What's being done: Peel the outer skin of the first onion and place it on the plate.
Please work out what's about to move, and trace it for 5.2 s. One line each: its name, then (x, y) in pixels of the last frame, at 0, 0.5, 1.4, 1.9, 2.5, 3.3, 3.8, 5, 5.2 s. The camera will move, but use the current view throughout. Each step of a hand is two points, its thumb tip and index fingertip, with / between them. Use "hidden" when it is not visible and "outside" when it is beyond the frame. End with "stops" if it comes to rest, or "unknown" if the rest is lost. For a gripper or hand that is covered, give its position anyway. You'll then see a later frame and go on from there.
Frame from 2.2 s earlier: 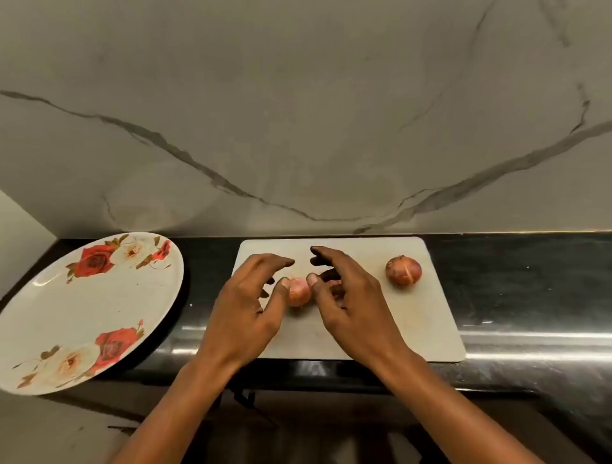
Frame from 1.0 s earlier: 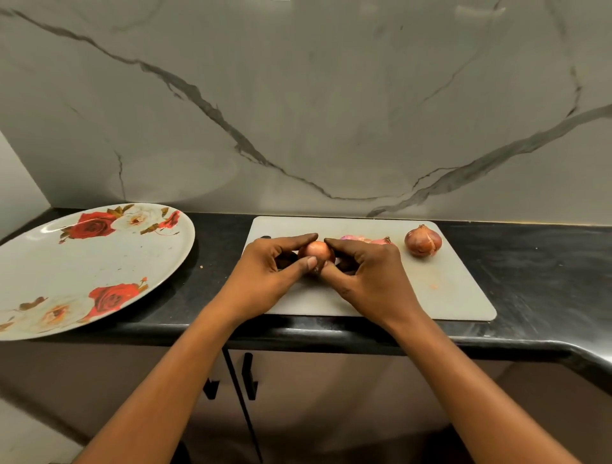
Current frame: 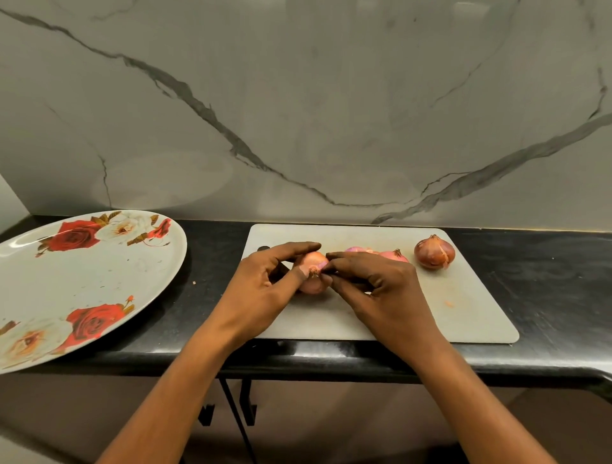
left hand: (311, 266)/(318, 244) (321, 287)/(317, 246) (318, 293)/(310, 250) (315, 286)/(307, 246) (316, 288)/(316, 246) (310, 284)/(318, 242) stops
right hand: (333, 277)/(327, 263) (331, 275)/(327, 252) (334, 271)/(334, 249) (341, 266)/(338, 267) (329, 274)/(330, 240) (327, 277)/(324, 251) (339, 271)/(333, 262) (330, 275)/(325, 247) (328, 282)/(323, 257)

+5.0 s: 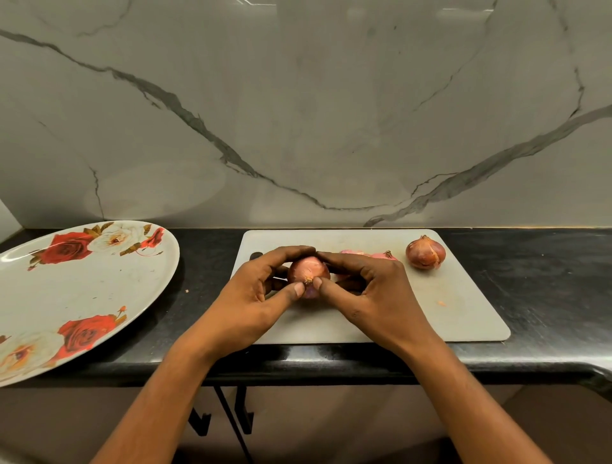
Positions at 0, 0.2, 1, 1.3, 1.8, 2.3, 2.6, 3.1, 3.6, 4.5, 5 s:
small red onion: (309, 276) (310, 280) (307, 282) (308, 281) (305, 276) (304, 273) (307, 281) (304, 276) (304, 275) (294, 266) (300, 272)
left hand: (301, 289)/(313, 249) (301, 291)/(316, 254) (311, 297)/(315, 254) (308, 298)/(313, 254) (311, 295)/(310, 253) (309, 294)/(306, 250) (312, 302)/(309, 258) (312, 295)/(301, 255) (312, 293)/(299, 257) (290, 271)/(286, 249) (302, 283)/(298, 253)
right hand: (321, 279)/(315, 251) (319, 285)/(314, 262) (326, 280)/(317, 264) (336, 268)/(328, 262) (329, 272)/(325, 269) (331, 275)/(327, 254) (321, 281)/(314, 261) (332, 274)/(321, 259) (338, 279)/(318, 259) (333, 274)/(329, 276) (329, 275)/(325, 259)

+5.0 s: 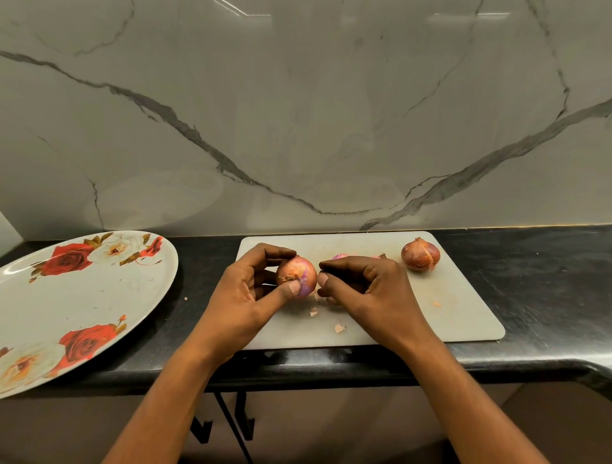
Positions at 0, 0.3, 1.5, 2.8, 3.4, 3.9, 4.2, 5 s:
left hand: (298, 288)/(294, 258) (307, 298)/(304, 265) (305, 289)/(292, 259) (301, 299)/(306, 263) (279, 275)/(292, 242) (292, 282)/(306, 252) (289, 281)/(302, 251) (276, 271)/(294, 247)
right hand: (325, 279)/(321, 263) (315, 288)/(311, 264) (329, 277)/(328, 283) (327, 281)/(313, 267) (334, 279)/(323, 267) (319, 289)/(311, 271) (328, 281)/(318, 274) (334, 278)/(326, 279)

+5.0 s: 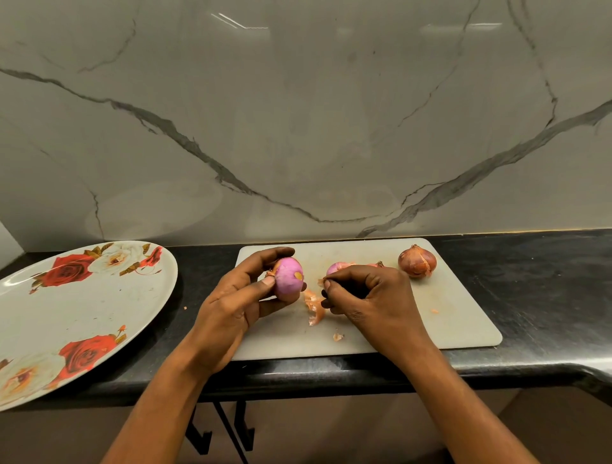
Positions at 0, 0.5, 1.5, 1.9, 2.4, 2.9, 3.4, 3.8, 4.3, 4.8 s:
small red onion: (286, 278) (289, 286) (307, 286) (304, 293) (303, 292) (301, 292) (303, 292) (303, 291) (300, 287) (299, 285)
left hand: (274, 280)/(292, 255) (281, 289)/(291, 257) (306, 310)/(303, 264) (303, 314)/(307, 271) (301, 308)/(305, 264) (298, 309)/(303, 267) (302, 312)/(305, 267) (300, 309)/(302, 265) (302, 306)/(296, 264) (300, 307)/(295, 263)
right hand: (332, 285)/(323, 287) (333, 286)/(320, 275) (317, 294)/(320, 266) (316, 299)/(312, 272) (328, 286)/(313, 271) (321, 289)/(313, 280) (318, 293)/(315, 271) (332, 285)/(313, 273) (325, 284)/(319, 274) (332, 286)/(327, 271)

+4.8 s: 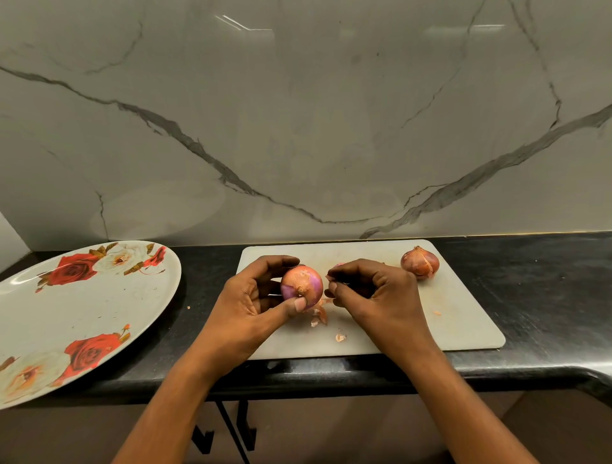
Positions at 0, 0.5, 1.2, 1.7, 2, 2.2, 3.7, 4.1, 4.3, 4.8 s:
small red onion: (301, 286) (304, 290) (304, 289) (305, 290) (307, 292) (306, 290) (304, 298) (302, 293) stops
right hand: (334, 286)/(330, 271) (318, 292)/(317, 265) (330, 285)/(320, 262) (330, 284)/(322, 268) (340, 275)/(333, 266) (339, 283)/(331, 261) (321, 293)/(318, 293) (321, 290)/(319, 281) (323, 291)/(319, 281) (335, 280)/(333, 281)

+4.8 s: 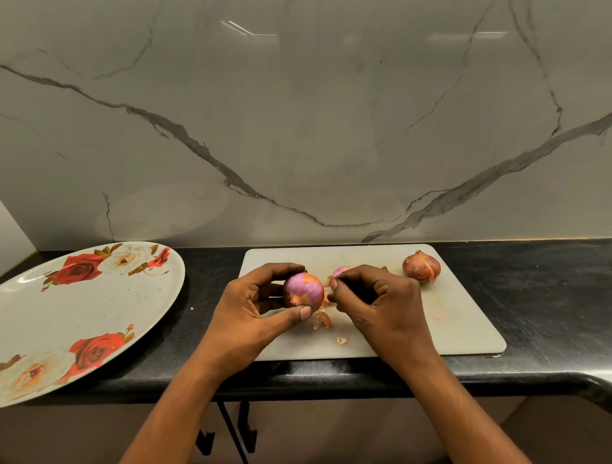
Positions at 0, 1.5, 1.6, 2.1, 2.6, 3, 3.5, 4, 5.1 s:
small red onion: (303, 292) (306, 302) (305, 300) (304, 301) (307, 304) (304, 298) (301, 292) (305, 298) (301, 290)
left hand: (308, 315)/(303, 269) (306, 321)/(313, 278) (305, 319)/(312, 278) (306, 320)/(312, 278) (305, 324)/(314, 282) (305, 318)/(309, 275) (302, 315)/(303, 272) (299, 318)/(312, 278) (304, 304)/(305, 265)
right hand: (337, 283)/(335, 284) (332, 296)/(321, 287) (334, 292)/(322, 285) (329, 293)/(322, 293) (325, 298)/(315, 288) (330, 289)/(323, 280) (337, 282)/(333, 284) (324, 295)/(318, 283) (335, 292)/(324, 278)

